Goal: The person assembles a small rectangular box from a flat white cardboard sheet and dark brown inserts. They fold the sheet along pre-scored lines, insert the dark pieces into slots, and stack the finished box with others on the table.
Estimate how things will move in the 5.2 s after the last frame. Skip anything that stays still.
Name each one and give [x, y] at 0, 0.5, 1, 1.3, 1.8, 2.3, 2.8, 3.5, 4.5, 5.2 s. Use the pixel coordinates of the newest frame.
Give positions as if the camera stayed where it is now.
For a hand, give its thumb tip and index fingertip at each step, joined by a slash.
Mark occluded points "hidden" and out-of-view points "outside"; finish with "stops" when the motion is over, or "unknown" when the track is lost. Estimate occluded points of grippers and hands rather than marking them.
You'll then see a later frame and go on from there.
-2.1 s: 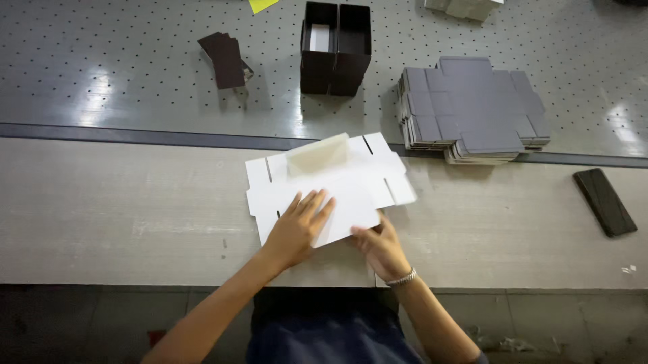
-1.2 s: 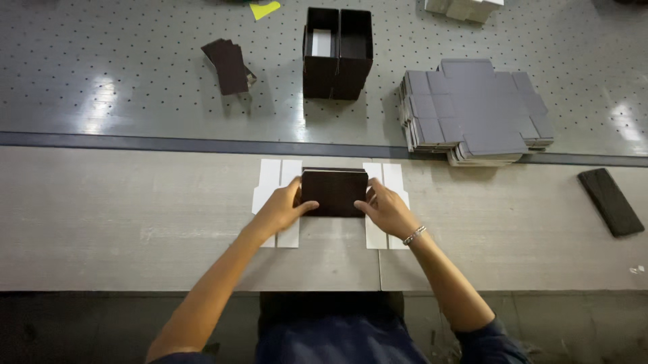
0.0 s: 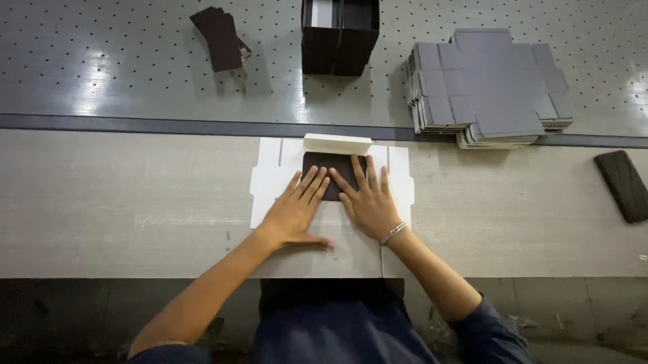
white and dark brown cardboard box blank: [332, 185] [335, 185] [338, 187] [339, 182] [335, 180] [333, 183] [336, 186] [337, 188] [341, 204] [341, 190]
left hand: [333, 251]/[331, 181] [317, 199]/[316, 191] [318, 232]/[325, 232] [328, 218]/[333, 195] [344, 245]/[343, 198] [333, 264]/[336, 201] [330, 219]/[329, 201] [358, 210]/[341, 161] [304, 296]/[320, 222] [321, 227]/[321, 199]
right hand: [341, 196]/[330, 169] [363, 202]/[364, 195] [368, 241]/[353, 232] [360, 212]/[360, 184] [300, 234]/[296, 192] [352, 217]/[346, 190] [342, 221]/[346, 202] [337, 190]/[340, 165] [364, 303]/[351, 234] [375, 224]/[392, 207]

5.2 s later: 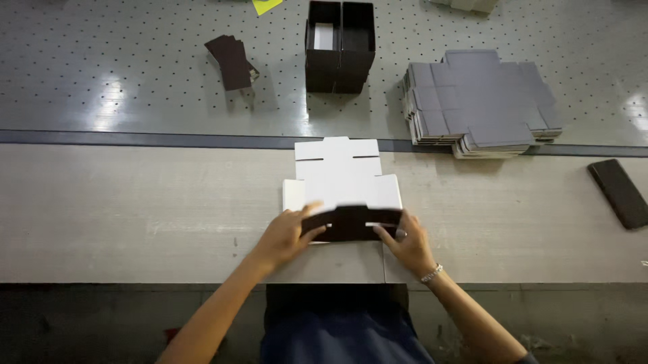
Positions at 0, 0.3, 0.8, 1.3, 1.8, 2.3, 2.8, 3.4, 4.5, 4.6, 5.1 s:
white and dark brown cardboard box blank: [340, 198] [339, 197] [340, 196] [333, 189] [329, 187] [326, 186] [326, 186] [334, 189] [347, 198] stops
left hand: [322, 232]/[321, 207] [332, 233]/[339, 212] [337, 236]/[326, 184] [320, 252]/[328, 250] [321, 238]/[324, 212] [334, 271]/[331, 231] [318, 223]/[322, 212] [320, 227]/[326, 220] [304, 217]/[312, 206] [298, 216]/[306, 208] [287, 218]/[293, 206]
right hand: [373, 230]/[389, 213] [362, 222]/[356, 201] [354, 223]/[355, 190] [357, 255]/[355, 256] [344, 232]/[344, 218] [331, 237]/[329, 204] [339, 215]/[338, 213] [356, 180]/[358, 162] [319, 259]/[319, 221] [305, 266]/[321, 209] [313, 234]/[307, 211]

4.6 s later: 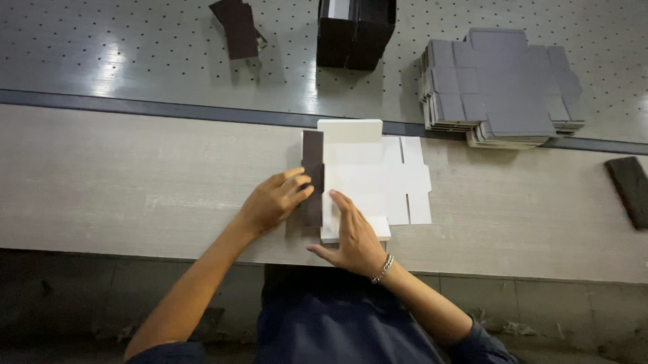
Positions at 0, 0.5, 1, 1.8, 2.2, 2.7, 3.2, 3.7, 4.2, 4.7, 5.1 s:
white and dark brown cardboard box blank: [355, 180] [352, 180] [352, 178] [305, 160] [322, 184] [319, 190] [323, 174] [337, 196] [341, 179] [339, 174] [340, 173]
left hand: [304, 195]/[314, 188] [294, 197]/[301, 186] [306, 178]/[296, 152] [361, 216]/[376, 242] [359, 192]/[367, 185] [361, 202]/[356, 155] [323, 240]/[316, 191] [302, 290]/[328, 219] [308, 186]/[313, 163] [341, 239]/[342, 199] [348, 244]/[345, 194]
right hand: [310, 248]/[330, 190] [320, 215]/[314, 191] [309, 183]/[308, 159] [356, 194]/[352, 194] [388, 202]/[374, 193] [364, 181]/[384, 152] [366, 206]/[360, 166] [370, 254]/[359, 228] [368, 189]/[385, 164] [351, 203]/[347, 174] [357, 202]/[350, 176]

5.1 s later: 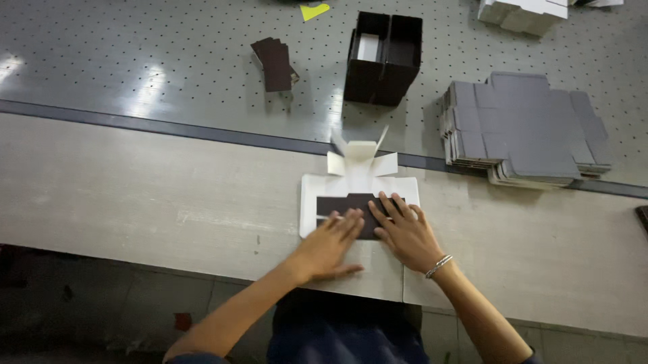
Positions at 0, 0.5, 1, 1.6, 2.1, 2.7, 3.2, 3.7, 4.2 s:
white and dark brown cardboard box blank: [359, 202] [363, 194] [362, 193] [367, 192] [367, 193] [365, 192] [364, 193] [384, 208] [384, 209]
left hand: [365, 272]/[364, 223] [359, 235]/[351, 186] [343, 257]/[350, 251] [355, 259]/[360, 234] [359, 238]/[356, 228] [370, 234]/[364, 190] [363, 227]/[368, 204] [333, 224]/[337, 213] [338, 208]/[324, 178]
right hand: [375, 232]/[369, 206] [364, 232]/[380, 190] [385, 267]/[378, 253] [370, 238]/[371, 211] [364, 239]/[370, 226] [358, 204]/[364, 175] [371, 233]/[379, 198] [356, 251]/[348, 216] [338, 209]/[355, 177]

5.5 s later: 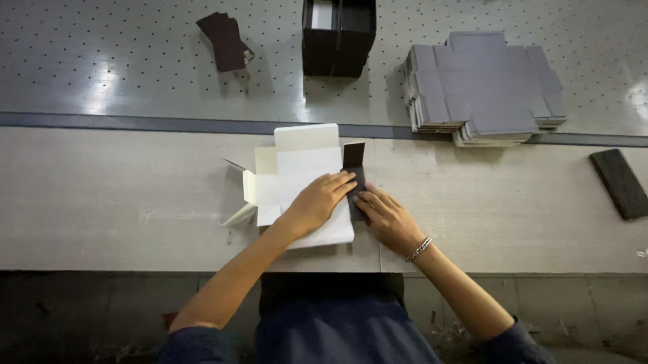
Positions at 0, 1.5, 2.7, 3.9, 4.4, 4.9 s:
white and dark brown cardboard box blank: [311, 187] [344, 184] [340, 177] [340, 166] [340, 171] [344, 175]
left hand: [339, 195]/[354, 186] [317, 195]/[326, 189] [317, 200]/[329, 188] [328, 191]/[323, 184] [323, 222]/[323, 199] [323, 200]/[320, 202]
right hand: [370, 215]/[356, 200] [362, 197]/[358, 194] [361, 239]/[349, 185] [348, 196]/[362, 189] [346, 210]/[343, 198] [338, 213]/[347, 212]

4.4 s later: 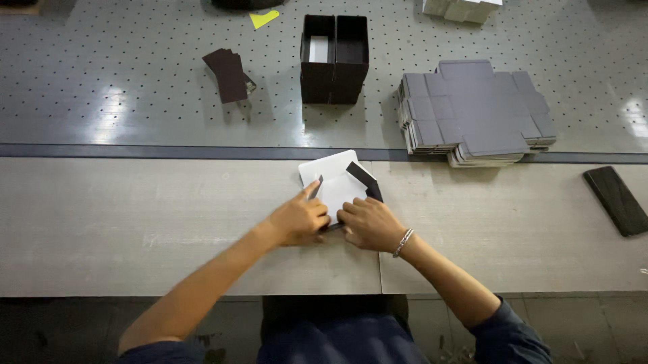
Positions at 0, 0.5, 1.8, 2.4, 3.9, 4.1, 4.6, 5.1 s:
white and dark brown cardboard box blank: [340, 192] [344, 197] [341, 195] [349, 202] [350, 199] [349, 199] [350, 207] [343, 218]
left hand: [324, 243]/[324, 220] [324, 221]/[321, 223] [341, 241]/[347, 223] [338, 232]/[341, 227] [354, 250]/[345, 228] [355, 249]/[347, 226] [322, 234]/[330, 230] [325, 234]/[312, 223]
right hand: [347, 231]/[344, 219] [339, 234]/[347, 233] [344, 238]/[358, 217] [367, 246]/[367, 234] [362, 254]/[353, 239] [356, 257]/[348, 237] [355, 246]/[349, 240] [373, 221]/[361, 211]

